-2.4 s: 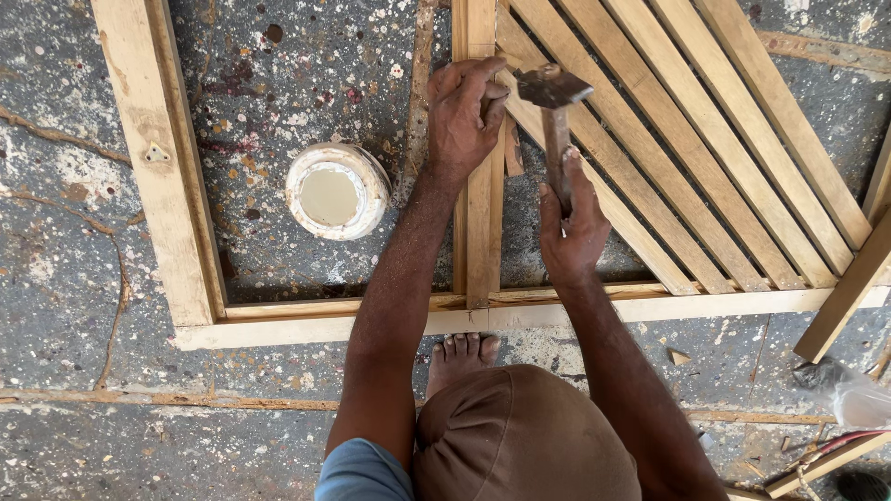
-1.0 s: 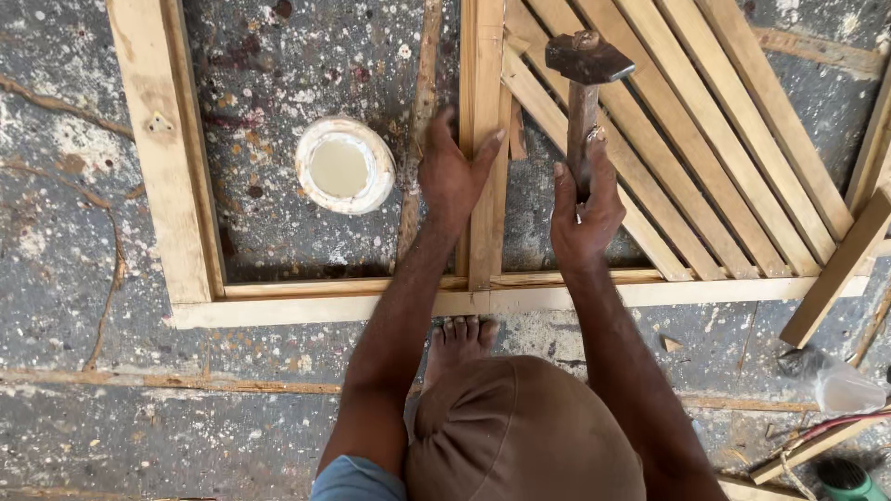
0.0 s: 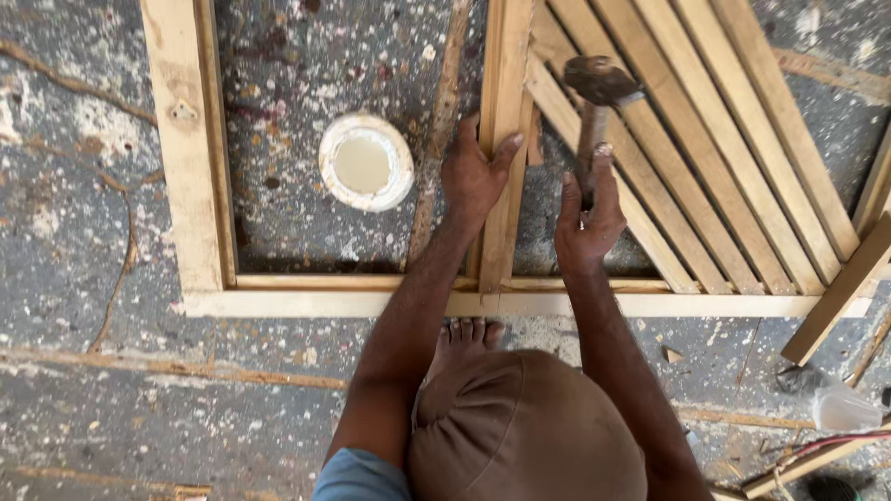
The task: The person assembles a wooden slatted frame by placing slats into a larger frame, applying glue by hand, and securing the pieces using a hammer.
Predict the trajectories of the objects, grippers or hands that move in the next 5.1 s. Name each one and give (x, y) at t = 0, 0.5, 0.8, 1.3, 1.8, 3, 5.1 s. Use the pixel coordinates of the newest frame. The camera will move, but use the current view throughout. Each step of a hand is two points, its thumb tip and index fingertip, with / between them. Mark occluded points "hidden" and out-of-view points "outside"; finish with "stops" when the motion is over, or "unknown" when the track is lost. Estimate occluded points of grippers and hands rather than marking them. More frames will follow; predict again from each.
hammer with wooden handle: (594, 122) (572, 108) (571, 107) (568, 116) (580, 104) (664, 393) (646, 431)
left hand: (520, 137)/(481, 113) (521, 139)/(480, 117) (521, 138)/(483, 117) (523, 137)/(482, 115) (524, 135)/(484, 115) (446, 273)/(442, 246) (425, 259)/(418, 230)
right hand: (564, 170)/(589, 141) (566, 172)/(589, 136) (565, 171)/(589, 139) (571, 168)/(586, 139) (578, 165)/(599, 126) (654, 428)/(654, 395) unknown

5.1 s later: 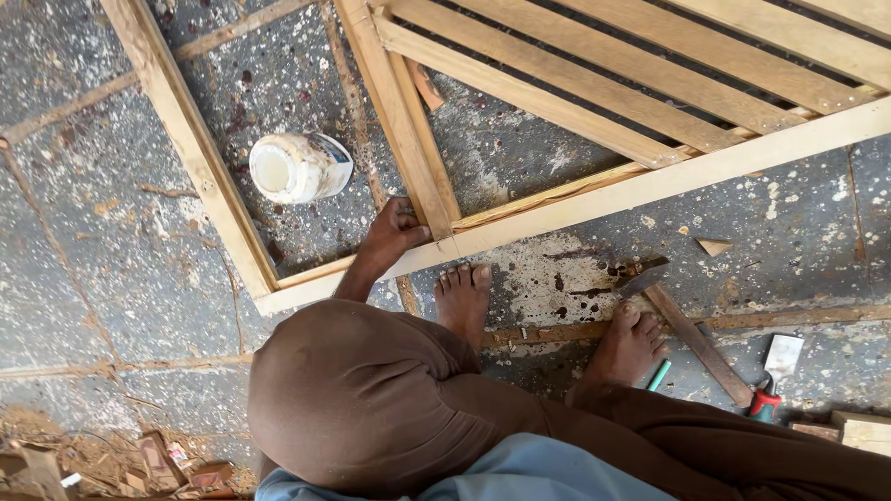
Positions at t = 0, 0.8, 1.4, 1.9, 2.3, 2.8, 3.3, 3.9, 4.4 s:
hammer with wooden handle: (682, 327) (682, 327) (682, 327) (682, 327) (686, 316) (792, 146) (386, 63) (374, 47) (369, 56)
left hand: (426, 230)/(417, 207) (489, 215)/(484, 208) (569, 239)/(578, 216) (401, 47)/(399, 36) (399, 8)/(393, 2) (400, 7)/(397, 1) (411, 8)/outside (417, 15)/outside (418, 9)/outside

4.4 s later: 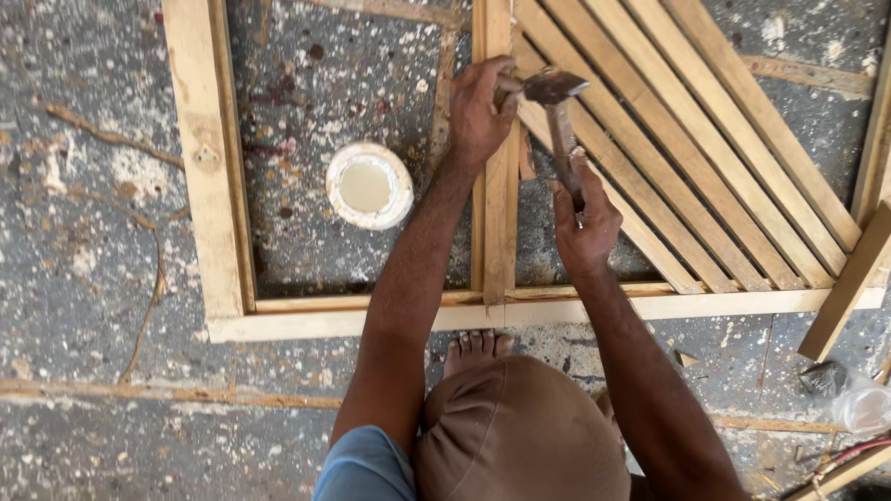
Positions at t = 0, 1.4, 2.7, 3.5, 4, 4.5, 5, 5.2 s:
hammer with wooden handle: (561, 132) (556, 116) (569, 108) (650, 266) (645, 397) (618, 389) (627, 394) (627, 394)
left hand: (520, 82)/(516, 51) (504, 117)/(488, 134) (506, 115)/(491, 129) (500, 112)/(488, 125) (458, 131)/(451, 126) (469, 204)/(466, 200) (498, 237)/(496, 231) (495, 240)/(493, 233)
right hand: (557, 179)/(577, 150) (559, 173)/(579, 144) (567, 163)/(579, 131) (681, 311)/(678, 262) (658, 433)/(660, 396) (650, 418)/(657, 396) (811, 387)/(838, 369) (799, 391)/(832, 371)

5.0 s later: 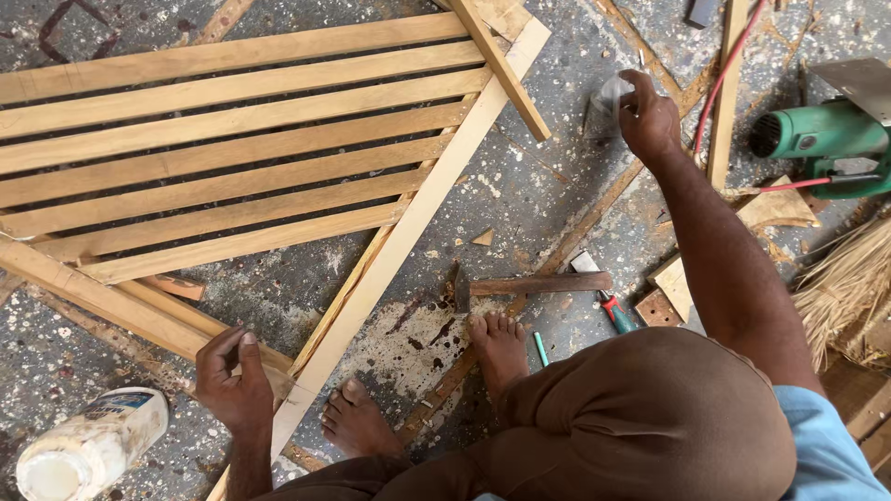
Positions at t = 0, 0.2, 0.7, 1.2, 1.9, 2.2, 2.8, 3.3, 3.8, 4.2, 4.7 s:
hammer with wooden handle: (522, 285) (522, 285) (522, 285) (522, 285) (522, 285) (525, 261) (532, 199) (182, 227) (123, 255) (115, 243) (221, 221)
left hand: (247, 337)/(243, 335) (248, 341)/(243, 338) (250, 343)/(245, 337) (317, 318)/(311, 305) (284, 277)/(279, 266) (110, 256)/(93, 256) (106, 246)/(90, 247) (107, 241)/(96, 242) (126, 235)/(63, 238) (128, 232)/(66, 234) (143, 219)/(118, 212)
right hand: (630, 109)/(627, 74) (629, 120)/(629, 78) (642, 119)/(641, 82) (565, 177)/(576, 157) (471, 265)/(461, 239) (546, 275)/(542, 244) (572, 221)/(573, 200) (262, 243)/(220, 195) (199, 252)/(152, 232) (196, 250)/(159, 227) (273, 243)/(255, 200)

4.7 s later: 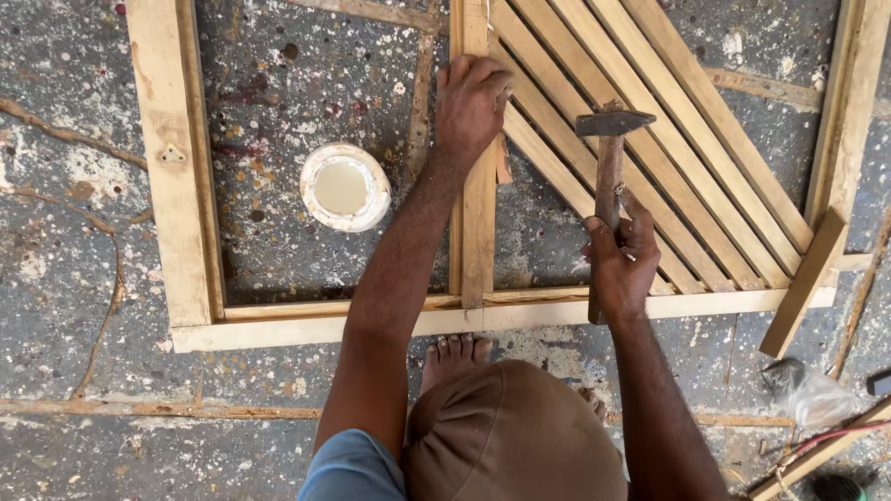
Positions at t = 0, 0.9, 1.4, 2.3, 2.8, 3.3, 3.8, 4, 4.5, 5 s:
hammer with wooden handle: (608, 181) (585, 177) (561, 132) (602, 180) (594, 184) (557, 139) (537, 125) (544, 119) (526, 114) (545, 112)
left hand: (510, 94)/(512, 75) (513, 57)/(516, 50) (444, 111)/(444, 104) (484, 78)/(481, 73) (489, 81)/(487, 76) (491, 89)/(490, 79) (495, 85)/(487, 52) (493, 87)/(484, 53) (475, 109)/(452, 111) (477, 107)/(460, 121)
right hand: (593, 222)/(622, 190) (573, 221)/(598, 189) (562, 185)/(582, 149) (590, 225)/(615, 198) (583, 227)/(607, 199) (557, 189)/(577, 158) (544, 171)/(556, 139) (541, 171)/(552, 137) (541, 160)/(550, 127) (542, 162)/(554, 131)

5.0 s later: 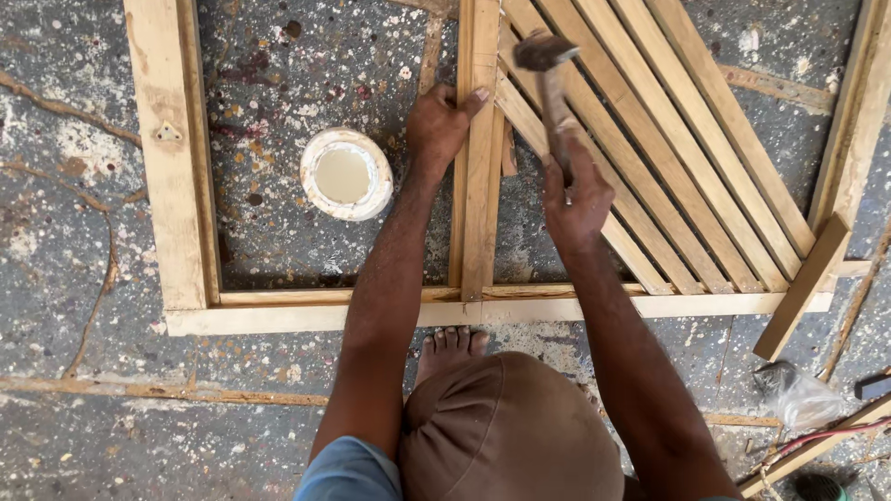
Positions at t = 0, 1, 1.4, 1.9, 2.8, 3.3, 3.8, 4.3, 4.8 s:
hammer with wooden handle: (554, 103) (538, 96) (564, 93) (632, 259) (615, 406) (608, 403) hidden hidden hidden
small wooden spacer strip: (508, 153) (508, 153) (508, 153) (508, 153) (476, 126) (502, 162) (530, 200) (559, 241) (486, 297)
left hand: (484, 94)/(466, 108) (486, 91)/(464, 111) (486, 91)/(467, 109) (478, 89)/(458, 100) (482, 169)/(479, 161) (478, 156)/(453, 144) (486, 156)/(464, 149) (547, 248)/(529, 220) (494, 258)/(466, 252)
right hand: (548, 155)/(562, 123) (558, 150)/(561, 120) (553, 148)/(565, 116) (659, 297)/(656, 258) (619, 440)/(631, 408) (615, 432)/(628, 401) (572, 314)/(548, 275) (550, 318)/(541, 284) (573, 307)/(573, 273)

